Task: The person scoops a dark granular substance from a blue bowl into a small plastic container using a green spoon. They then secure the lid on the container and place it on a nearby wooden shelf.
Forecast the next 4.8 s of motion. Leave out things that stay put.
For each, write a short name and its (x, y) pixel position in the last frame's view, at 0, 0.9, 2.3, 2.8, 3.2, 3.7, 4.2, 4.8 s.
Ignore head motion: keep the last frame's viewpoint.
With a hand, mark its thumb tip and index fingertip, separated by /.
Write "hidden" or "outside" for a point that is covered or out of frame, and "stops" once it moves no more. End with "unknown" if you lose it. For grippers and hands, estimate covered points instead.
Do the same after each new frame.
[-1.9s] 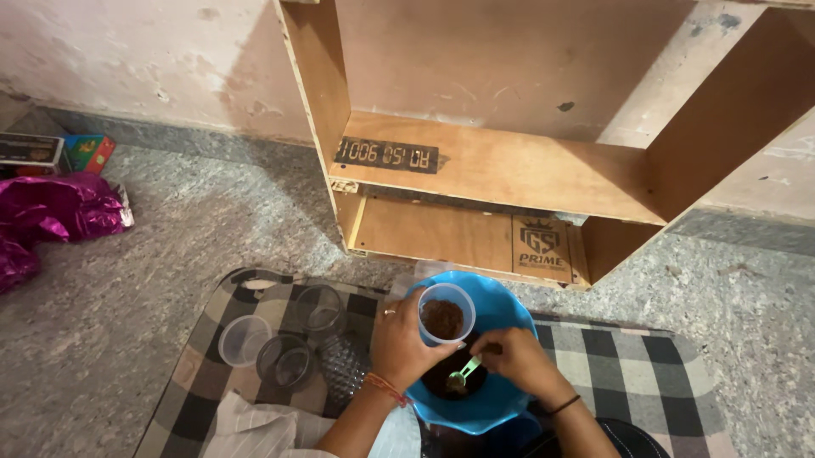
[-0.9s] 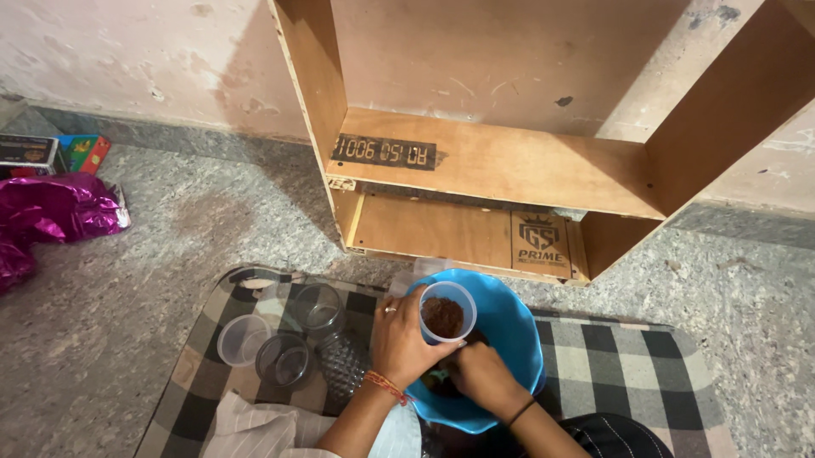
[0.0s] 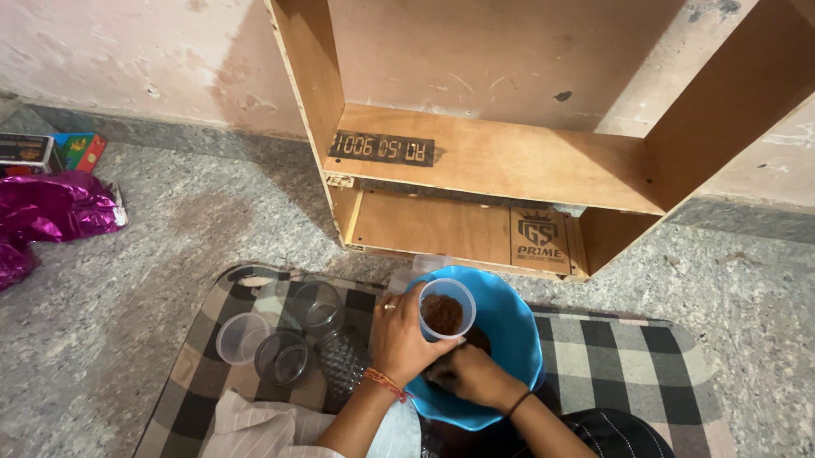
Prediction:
small green spoon: (458, 358) (494, 322) (462, 303) (473, 343) (465, 355) (454, 371) (501, 348) (463, 313)
right hand: (441, 382)/(433, 376) (517, 309)/(505, 310) (492, 310)/(484, 297) (480, 341)/(482, 341) (463, 369)/(463, 369) (474, 357)/(461, 358) (519, 326)/(507, 332) (491, 321)/(483, 309)

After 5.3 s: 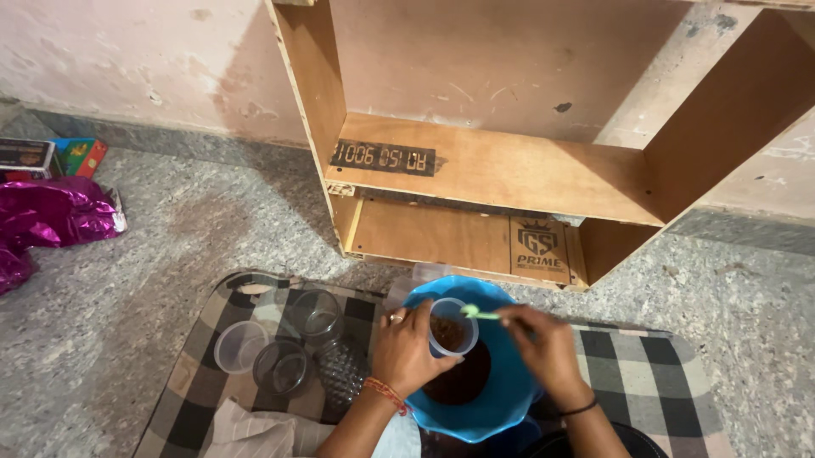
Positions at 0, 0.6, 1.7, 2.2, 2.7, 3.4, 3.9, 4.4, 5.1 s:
small green spoon: (479, 314) hidden (443, 392) (487, 359) (465, 323) (489, 297) hidden hidden hidden
right hand: (508, 323)/(502, 310) (479, 377)/(482, 382) (465, 385)/(450, 386) (506, 343)/(496, 342) (496, 331)/(487, 318) (513, 314)/(512, 301) (467, 376)/(466, 377) (444, 392)/(441, 392) (443, 396)/(435, 393)

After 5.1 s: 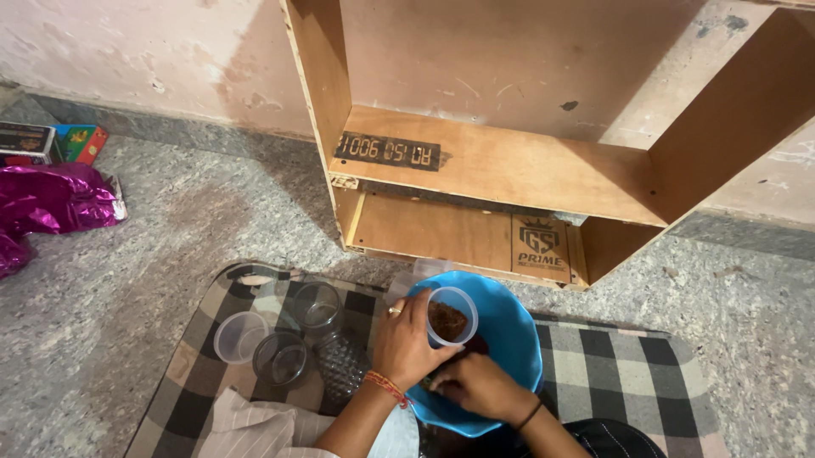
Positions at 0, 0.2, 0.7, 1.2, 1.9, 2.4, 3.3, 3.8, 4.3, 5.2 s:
clear plastic container with brown powder: (450, 317) (449, 318) (429, 299) (440, 306) (452, 318) stops
small green spoon: hidden (432, 382) (475, 349) (490, 333) (472, 314) (509, 322) (494, 349) stops
round blue lid: hidden hidden hidden hidden hidden hidden hidden (551, 277) (467, 311) (465, 316)
left hand: (458, 347)/(429, 289) (459, 343)/(429, 289) (444, 313)/(417, 272) (457, 333)/(423, 278) (458, 352)/(433, 289) (466, 352)/(437, 287) (467, 352)/(441, 286) (470, 347)/(442, 282) (474, 346)/(439, 285) (477, 339)/(438, 280)
right hand: (444, 391)/(435, 389) (447, 389)/(437, 385) (500, 347)/(491, 345) (514, 337)/(507, 327) (505, 326)/(497, 313) (545, 317)/(538, 302) (538, 326)/(545, 331) (571, 293)/(568, 287) (486, 333)/(497, 317) (483, 345)/(496, 333)

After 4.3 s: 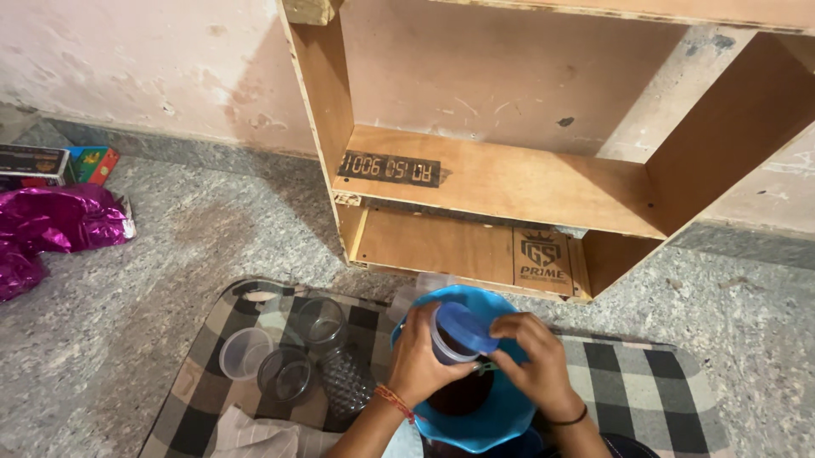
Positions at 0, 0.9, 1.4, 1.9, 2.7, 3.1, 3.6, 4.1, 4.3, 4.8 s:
round blue lid: (466, 328) (464, 333) (550, 292) (478, 337) (467, 344) (466, 347) stops
left hand: (473, 363)/(438, 302) (476, 356)/(437, 297) (475, 369)/(453, 306) (471, 369)/(446, 306) (464, 372)/(452, 314) (464, 379)/(453, 313) (463, 375)/(453, 313) (463, 384)/(454, 318) stops
right hand: (485, 350)/(495, 334) (482, 362)/(494, 350) (567, 305)/(556, 289) (466, 376)/(483, 316) (464, 391)/(456, 333) (466, 386)/(455, 341) (468, 388)/(454, 344) (462, 388)/(460, 330) (458, 379)/(465, 315) (456, 378)/(463, 315)

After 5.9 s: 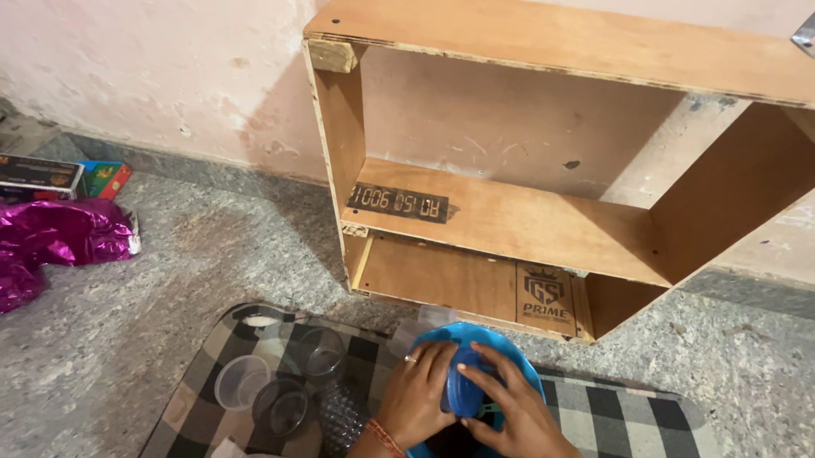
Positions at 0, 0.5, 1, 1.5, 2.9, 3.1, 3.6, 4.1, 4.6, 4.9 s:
clear plastic container with brown powder: (448, 383) (453, 388) (454, 387) (455, 388) (470, 393) (470, 399) (474, 400) (472, 398) (478, 395) (468, 387)
round blue lid: (466, 382) (471, 387) (471, 386) (470, 384) (480, 389) (477, 397) (480, 396) (478, 395) (484, 393) (472, 382)
left hand: (460, 409)/(451, 345) (465, 415)/(459, 350) (465, 415)/(460, 350) (471, 412)/(457, 347) (486, 425)/(466, 351) (476, 446)/(473, 364) (487, 427)/(468, 358) (485, 410)/(463, 356) (482, 434)/(464, 348) (477, 411)/(452, 350)
right hand: (464, 426)/(461, 365) (458, 414)/(474, 347) (459, 417)/(474, 346) (462, 427)/(476, 349) (459, 429)/(513, 339) (467, 449)/(513, 338) (458, 436)/(512, 349) (451, 432)/(512, 352) (466, 433)/(506, 341) (452, 423)/(508, 334)

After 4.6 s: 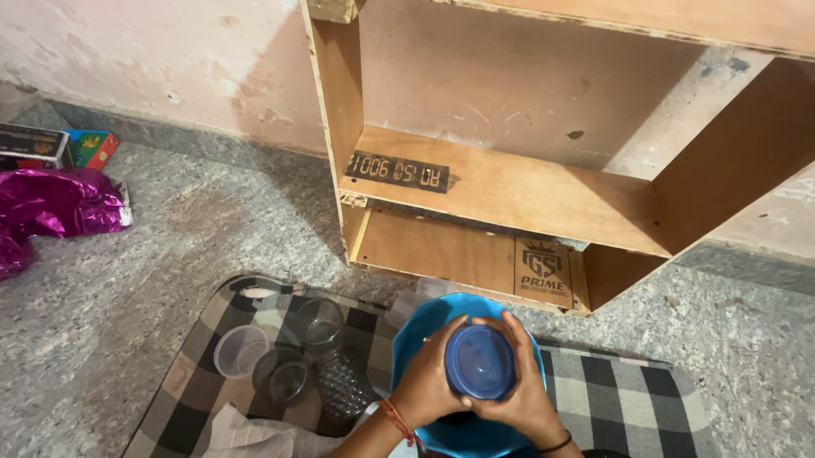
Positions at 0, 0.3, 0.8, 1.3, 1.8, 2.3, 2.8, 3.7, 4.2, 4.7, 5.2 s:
clear plastic container with brown powder: (475, 364) (465, 356) (467, 355) (468, 339) (421, 168) (402, 153) stops
round blue lid: (481, 361) (470, 351) (473, 348) (474, 328) (424, 154) (404, 134) stops
empty translucent plastic container: (242, 351) (242, 351) (242, 351) (242, 351) (242, 351) (242, 351) (242, 351) (242, 351) (242, 351) (252, 360) (381, 315)
left hand: (479, 401)/(462, 319) (474, 379)/(451, 320) (466, 379)/(450, 316) (477, 371)/(446, 304) (453, 369)/(435, 314) (450, 365)/(435, 318) (448, 366)/(432, 320) (392, 385)/(388, 386) (321, 322)/(305, 323) (281, 369)/(235, 341) (387, 351)/(364, 274)
right hand: (464, 400)/(505, 310) (450, 390)/(507, 304) (452, 392)/(482, 311) (460, 363)/(488, 302) (409, 181)/(450, 136) (411, 176)/(448, 129) (476, 248)/(480, 235) (537, 371)/(537, 361) (532, 358)/(533, 350) (532, 359)/(531, 353) (545, 325)/(547, 322)

